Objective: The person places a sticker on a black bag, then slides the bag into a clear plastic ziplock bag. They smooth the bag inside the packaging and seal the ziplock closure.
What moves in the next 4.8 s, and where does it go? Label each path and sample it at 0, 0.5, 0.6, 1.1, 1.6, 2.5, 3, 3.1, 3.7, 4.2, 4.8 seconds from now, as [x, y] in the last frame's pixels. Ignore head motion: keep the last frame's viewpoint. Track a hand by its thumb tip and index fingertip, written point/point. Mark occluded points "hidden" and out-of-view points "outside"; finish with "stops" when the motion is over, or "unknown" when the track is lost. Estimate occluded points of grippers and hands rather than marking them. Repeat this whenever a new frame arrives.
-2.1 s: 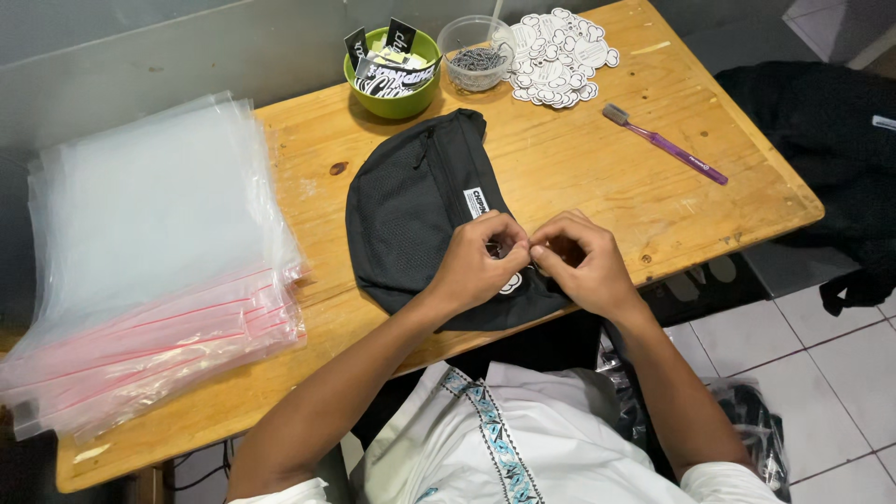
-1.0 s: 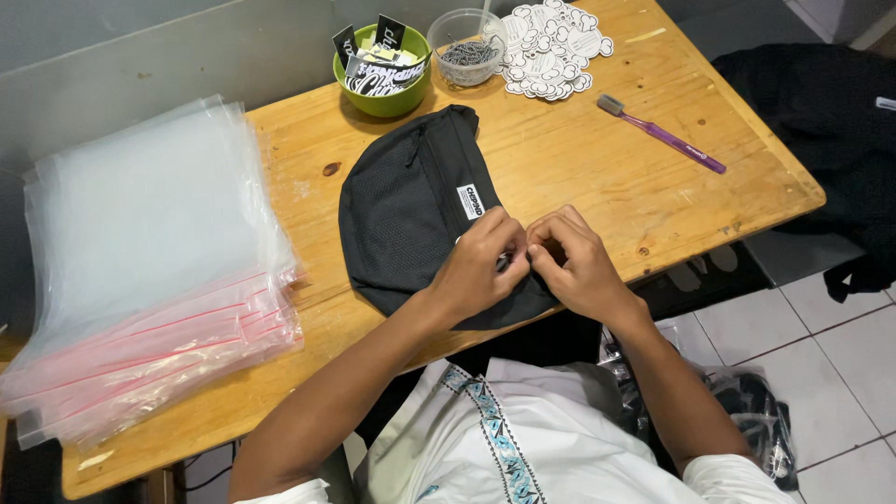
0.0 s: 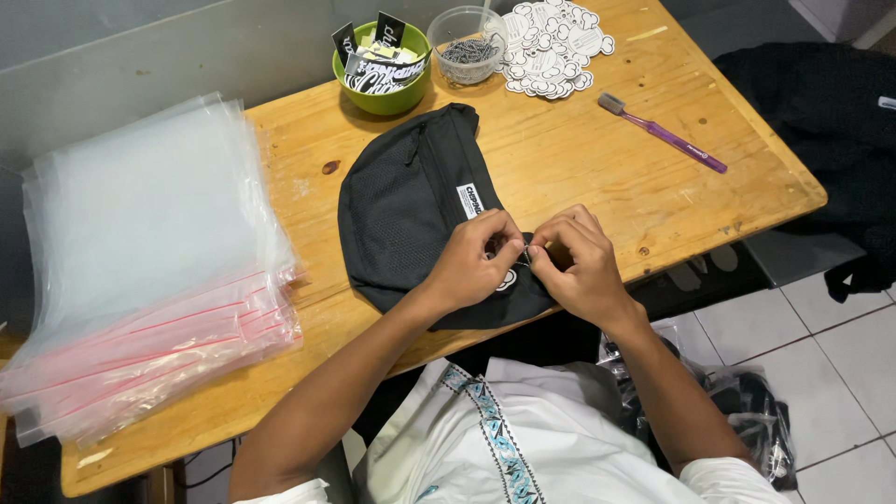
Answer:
black waist bag: [421, 217] [420, 219] [420, 220] [426, 231] [455, 228] [719, 160] [685, 143] stops
skull-and-crossbones tag on a chain: [501, 266] [506, 263] [504, 267] [471, 268] [433, 288] [652, 101] [614, 110] stops
clear ziplock bag: hidden hidden hidden hidden hidden hidden hidden hidden [123, 261] [120, 248] [141, 267]
clear ziplock bag: hidden hidden hidden hidden hidden hidden hidden hidden [129, 258] [127, 247] [148, 267]
left hand: [521, 243]/[517, 249] [508, 260]/[521, 223] [508, 265]/[519, 222] [493, 362]/[503, 321] [406, 352]/[397, 312] [637, 76]/[634, 37] [292, 256]/[274, 241] [220, 283]/[212, 263] [196, 293]/[204, 289] [144, 285]/[138, 280] [194, 262]/[185, 267]
right hand: [533, 245]/[535, 249] [529, 247]/[533, 251] [534, 242]/[536, 246] [427, 156]/[425, 131] [529, 166]/[551, 167] [766, 231]/[780, 249] [570, 217]/[590, 186] [454, 280]/[459, 242] [259, 281]/[257, 263] [212, 250]/[193, 246] [237, 235]/[228, 235]

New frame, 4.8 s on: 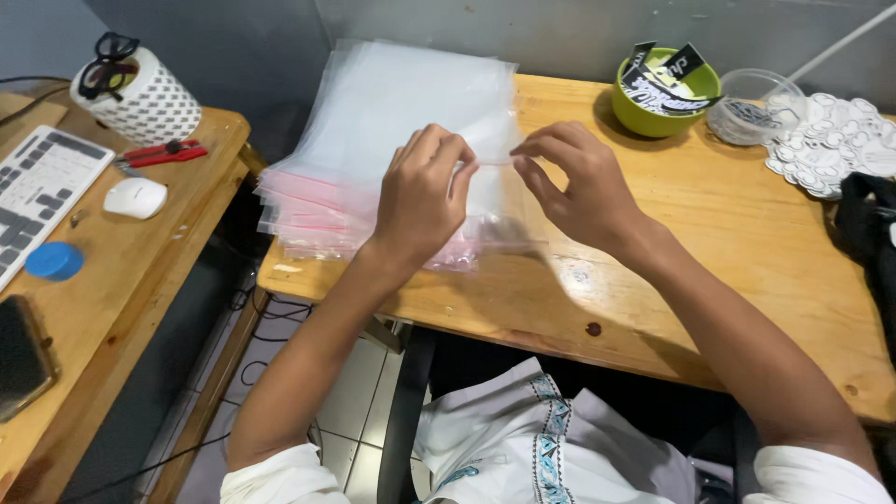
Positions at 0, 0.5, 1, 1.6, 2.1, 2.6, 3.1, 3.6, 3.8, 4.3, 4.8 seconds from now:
clear ziplock bag: [441, 147] [559, 201] [639, 257] [642, 249] [627, 236] [629, 251] [674, 260] [668, 250] stops
clear ziplock bag: [427, 151] [519, 197] [529, 205] [485, 197] [416, 141] [386, 124] stops
left hand: [474, 164]/[468, 164] [557, 304]/[575, 288] [545, 283]/[551, 263] [444, 214]/[438, 182] [327, 151]/[337, 144] [599, 337]/[601, 311] [625, 350]/[612, 346] [625, 335]/[611, 337] [619, 337]/[607, 338] [653, 350]/[653, 334] [670, 349]/[678, 326]
right hand: [521, 161]/[514, 157] [690, 233]/[676, 223] [792, 342]/[791, 347] [605, 303]/[615, 287] [595, 287]/[606, 266] [651, 316]/[656, 288] [706, 397]/[716, 368] [709, 365]/[709, 358] [708, 361]/[705, 357] [704, 347]/[710, 345] [705, 341]/[716, 338]

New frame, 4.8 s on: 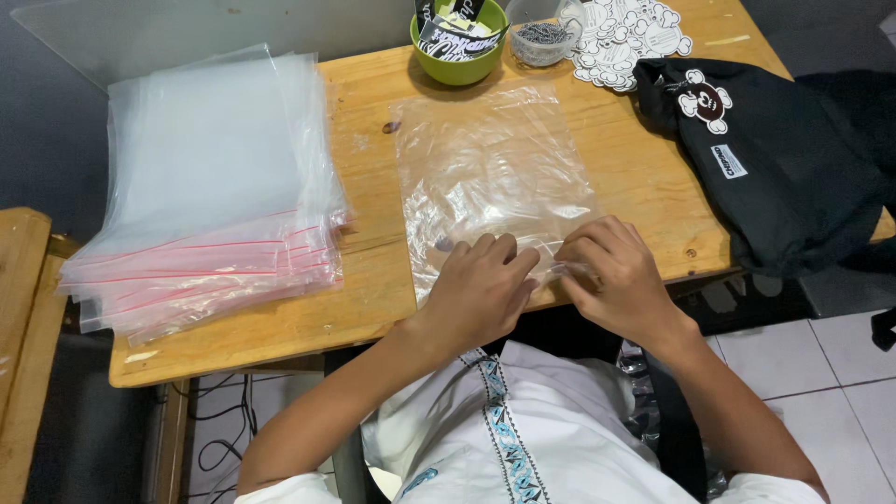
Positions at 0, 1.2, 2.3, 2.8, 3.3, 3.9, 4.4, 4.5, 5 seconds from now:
black waist bag: [763, 157] [763, 157] [763, 157] [763, 157] [763, 157] [770, 164] [761, 176] [766, 181] [675, 199]
skull-and-crossbones tag on a chain: [706, 101] [706, 101] [706, 101] [706, 101] [706, 101] [706, 101] [708, 100] [711, 100] [597, 94]
clear ziplock bag: [494, 192] [502, 190] [528, 206] [495, 101] [483, 144] [462, 147] stops
left hand: [531, 286]/[531, 262] [484, 188]/[476, 189] [472, 278]/[463, 266] [440, 188]/[436, 180] [483, 250]/[442, 215] [693, 159]/[659, 150] [725, 98]/[661, 115] [727, 92]/[653, 119] [629, 107]/[616, 115]
right hand: [557, 266]/[562, 261] [576, 289]/[587, 291] [590, 234]/[593, 224] [584, 146]/[584, 127] [564, 256]/[582, 180] [834, 162]/[878, 141] [817, 154]/[863, 159] [823, 163]/[854, 168] [751, 161]/[732, 138]

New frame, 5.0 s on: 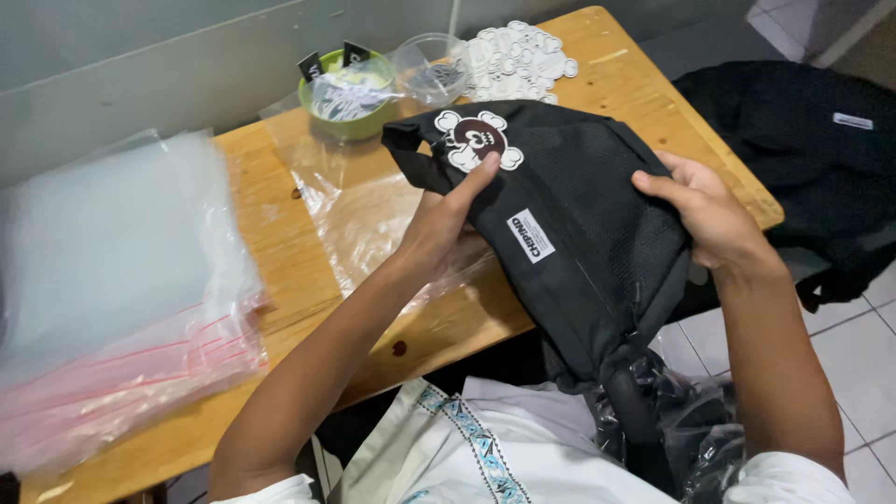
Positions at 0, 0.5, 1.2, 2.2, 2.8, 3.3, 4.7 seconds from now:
black waist bag: [577, 224] [440, 267] [417, 279] [536, 336] [509, 338] [479, 319] [452, 299]
skull-and-crossbones tag on a chain: [477, 141] [353, 222] [388, 225] [489, 260] [458, 279] [452, 249] [384, 235]
clear ziplock bag: [371, 203] [371, 203] [371, 203] [396, 185] [394, 182] [370, 185] [397, 184]
left hand: [499, 158]/[498, 160] [360, 235]/[375, 248] [413, 238]/[427, 263] [411, 297]/[398, 301] [382, 264]/[377, 277] [426, 271]/[413, 272] [405, 335]/[364, 279]
right hand: [633, 181]/[616, 159] [494, 214]/[487, 193] [420, 314]/[431, 245] [554, 321]/[560, 307] [529, 324]/[529, 288] [494, 292]/[510, 269] [523, 242]/[507, 202]

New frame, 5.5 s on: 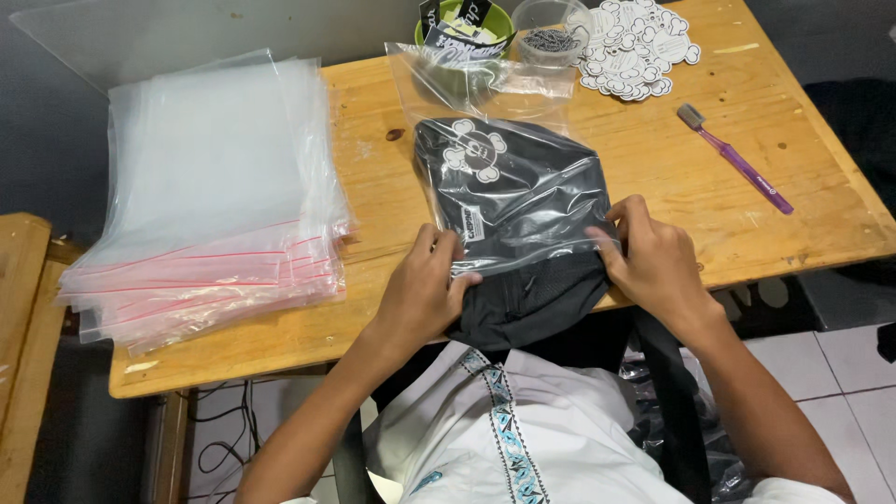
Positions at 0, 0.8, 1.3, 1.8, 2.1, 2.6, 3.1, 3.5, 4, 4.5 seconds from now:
black waist bag: [522, 227] [524, 214] [525, 209] [522, 202] [521, 198] [514, 194] [511, 197] stops
skull-and-crossbones tag on a chain: [473, 151] [478, 144] [480, 140] [478, 135] [473, 134] [468, 129] [463, 130] stops
clear ziplock bag: [501, 161] [513, 178] [520, 190] [519, 198] [517, 206] [511, 203] stops
left hand: [477, 282]/[459, 258] [463, 325]/[463, 260] [483, 326]/[464, 266] [483, 317]/[457, 261] [480, 305]/[467, 293] [479, 309]/[458, 275] [449, 317]/[449, 274] [457, 315]/[450, 288] [479, 306]/[457, 297] [480, 349]/[459, 310]
right hand: [596, 238]/[616, 218] [585, 308]/[606, 229] [582, 290]/[605, 241] [577, 300]/[593, 227] [579, 288]/[598, 244] [574, 277]/[594, 238] [628, 289]/[602, 237] [616, 297]/[594, 250] [570, 267]/[581, 249] [599, 312]/[591, 249]

